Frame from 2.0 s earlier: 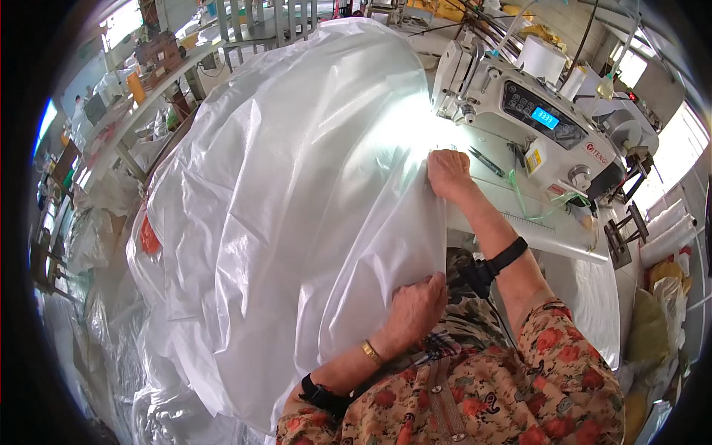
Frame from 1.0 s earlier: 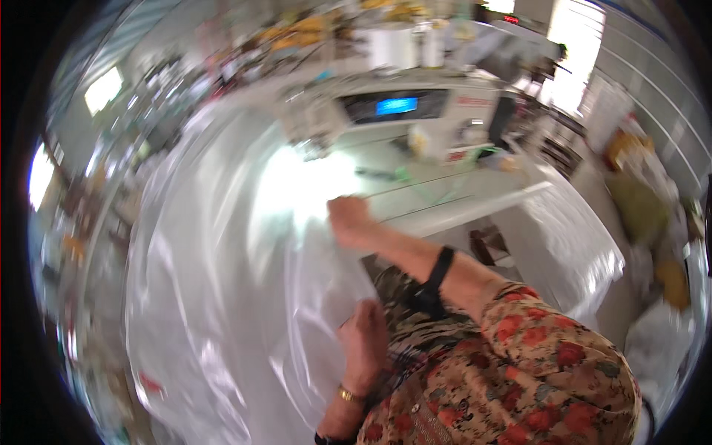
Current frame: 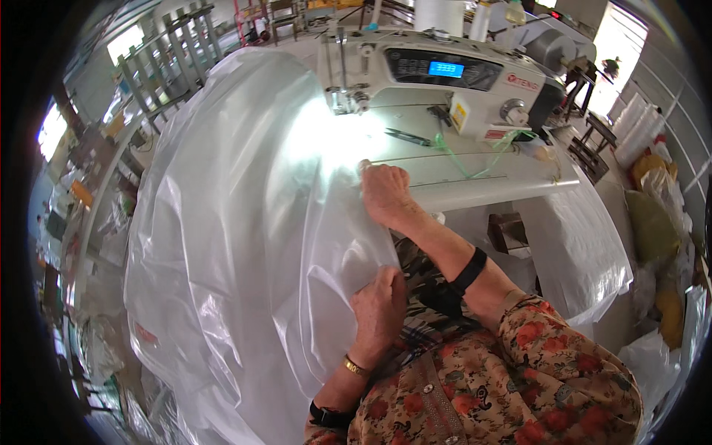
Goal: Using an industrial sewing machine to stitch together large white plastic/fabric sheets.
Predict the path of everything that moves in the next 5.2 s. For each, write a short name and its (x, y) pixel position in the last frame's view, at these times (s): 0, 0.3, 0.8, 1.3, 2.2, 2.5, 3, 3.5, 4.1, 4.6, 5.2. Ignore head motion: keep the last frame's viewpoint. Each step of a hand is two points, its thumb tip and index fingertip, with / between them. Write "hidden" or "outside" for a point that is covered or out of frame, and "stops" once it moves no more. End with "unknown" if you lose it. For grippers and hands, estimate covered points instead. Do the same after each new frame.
large white woven plastic sheet: (247, 239) (243, 243) (240, 226) (237, 243) (245, 242) (243, 235) (229, 227) (226, 223) (228, 220) (233, 217) (224, 225)
left hand: (395, 278)/(394, 278) (394, 282)/(393, 282) (360, 252)/(360, 252) (378, 249)/(375, 250) (376, 248)/(372, 236) (376, 248)/(374, 233) (344, 185)/(347, 183) (342, 170)/(340, 170) (344, 169)/(332, 159) (349, 158)/(341, 162) (342, 167)/(328, 154)
right hand: (371, 182)/(370, 176) (369, 187)/(366, 181) (349, 168)/(348, 166) (349, 159)/(362, 161) (362, 197)/(377, 203) (365, 202)/(376, 205) (366, 211)/(375, 212) (368, 221)/(372, 220) (371, 237)/(361, 216) (379, 231)/(374, 223) (375, 235)/(367, 219)

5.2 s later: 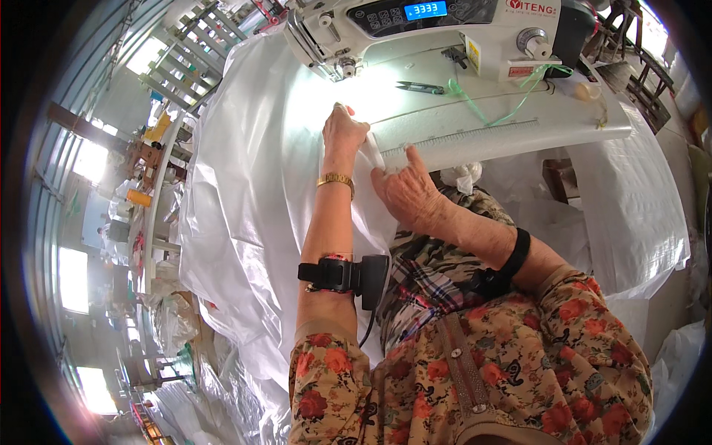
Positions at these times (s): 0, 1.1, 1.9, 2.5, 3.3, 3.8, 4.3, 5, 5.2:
large white woven plastic sheet: (254, 200) (267, 203) (275, 229) (276, 204) (277, 199) (279, 196) (280, 201) (260, 190) (264, 189)
left hand: (363, 126)/(348, 115) (373, 185)/(378, 171) (411, 215)/(388, 177) (395, 222)/(383, 176) (400, 218)/(379, 174) (385, 196)/(373, 177) (364, 185)/(360, 182) (338, 158)/(336, 161) (356, 184)/(356, 189)
right hand: (395, 192)/(385, 177) (393, 193)/(393, 183) (404, 181)/(398, 180) (397, 197)/(393, 203) (394, 191)/(383, 194) (384, 204)/(369, 199) (385, 221)/(367, 195) (294, 211)/(288, 201) (333, 235)/(325, 226)

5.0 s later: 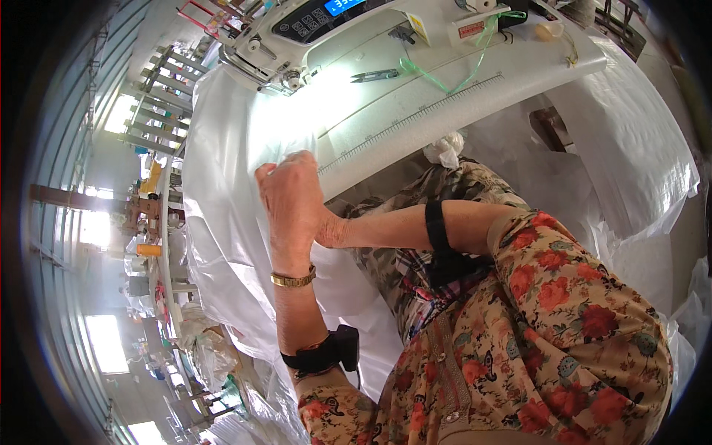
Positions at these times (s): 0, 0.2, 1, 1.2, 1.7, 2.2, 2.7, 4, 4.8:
large white woven plastic sheet: (245, 217) (249, 215) (258, 251) (265, 254) (272, 251) (255, 222) (252, 222) (242, 205) (245, 211)
left hand: (307, 168)/(306, 171) (332, 188)/(334, 192) (341, 206)/(342, 206) (344, 212)/(338, 201) (357, 209)/(352, 200) (347, 184)/(350, 193) (332, 143)/(336, 150) (325, 146)/(322, 136) (302, 143)/(302, 133)
right hand: (284, 227)/(276, 219) (327, 241)/(318, 234) (328, 146)/(331, 144) (330, 148)/(334, 144) (325, 139)/(323, 120) (332, 139)/(337, 113) (343, 129)/(335, 117) (347, 131)/(339, 125) (345, 136)/(343, 123)

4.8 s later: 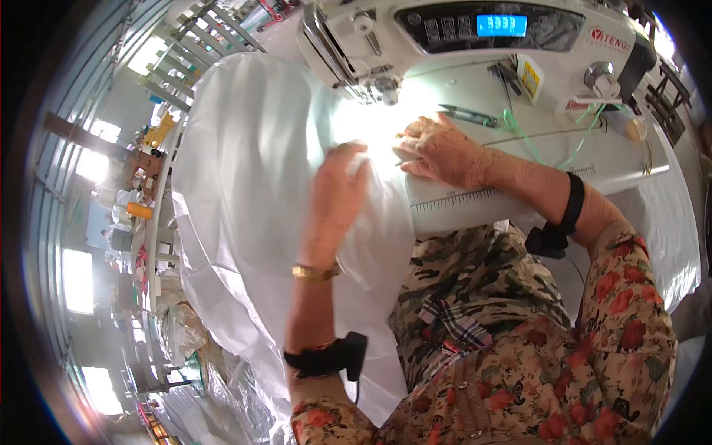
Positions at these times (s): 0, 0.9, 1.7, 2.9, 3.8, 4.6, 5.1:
large white woven plastic sheet: (267, 222) (295, 249) (285, 266) (206, 252) (303, 293) (283, 286) (311, 301)
left hand: (356, 160)/(357, 146) (240, 265)/(238, 261) (442, 349)/(444, 330) (185, 416)/(165, 413) (415, 333)/(394, 313) (341, 315)/(349, 295) (446, 323)/(448, 304)
right hand: (407, 166)/(406, 148) (393, 145)/(392, 142) (360, 299)/(352, 295) (313, 280)/(313, 284) (394, 124)/(402, 121) (396, 118)/(399, 114) (402, 104)/(399, 96)

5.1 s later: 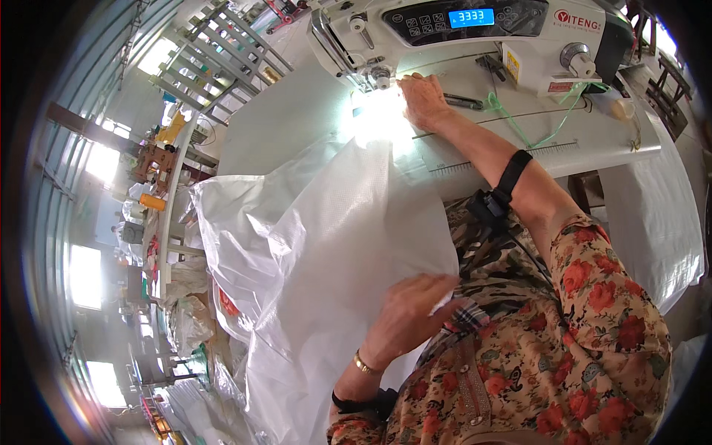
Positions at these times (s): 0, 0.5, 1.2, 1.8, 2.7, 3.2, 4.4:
large white woven plastic sheet: (317, 278) (307, 282) (318, 288) (317, 291) (318, 285) (313, 284) (317, 295)
left hand: (445, 299)/(447, 280) (360, 314)/(333, 307) (261, 365)/(277, 340) (242, 357)/(233, 327) (254, 289)/(251, 297) (378, 275)/(365, 270) (369, 267)/(366, 258)
right hand: (402, 101)/(400, 93) (413, 257)/(407, 249) (356, 324)/(353, 338) (344, 282)/(333, 279) (383, 307)/(381, 325) (372, 314)/(378, 324) (401, 297)/(387, 295)

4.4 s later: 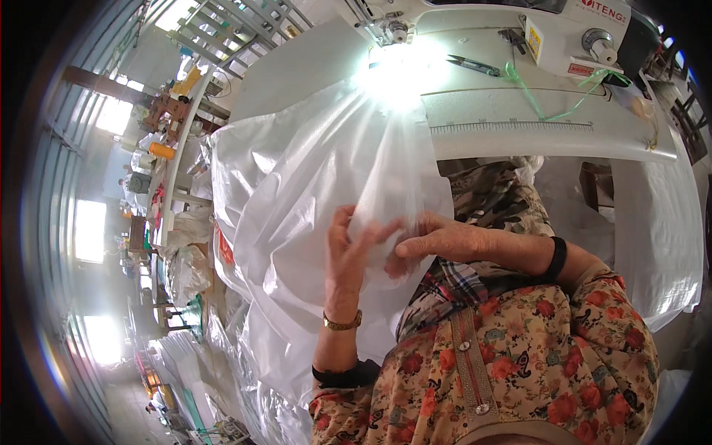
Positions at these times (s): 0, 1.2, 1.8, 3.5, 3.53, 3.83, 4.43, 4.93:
large white woven plastic sheet: (311, 239) (320, 233) (320, 215) (322, 238) (323, 232) (337, 224) (312, 216) (314, 190)
left hand: (369, 217)/(366, 208) (384, 235)/(390, 236) (352, 221)/(349, 222) (412, 205)/(405, 197) (404, 186)/(399, 171) (330, 130)/(321, 128) (430, 94)/(406, 96) (406, 94)/(396, 102)
right hand: (396, 250)/(383, 248) (397, 267)/(398, 256) (373, 196)/(371, 180) (436, 181)/(423, 171) (439, 181)/(426, 170) (440, 187)/(431, 179) (435, 189)/(425, 179) (421, 189)/(415, 184)

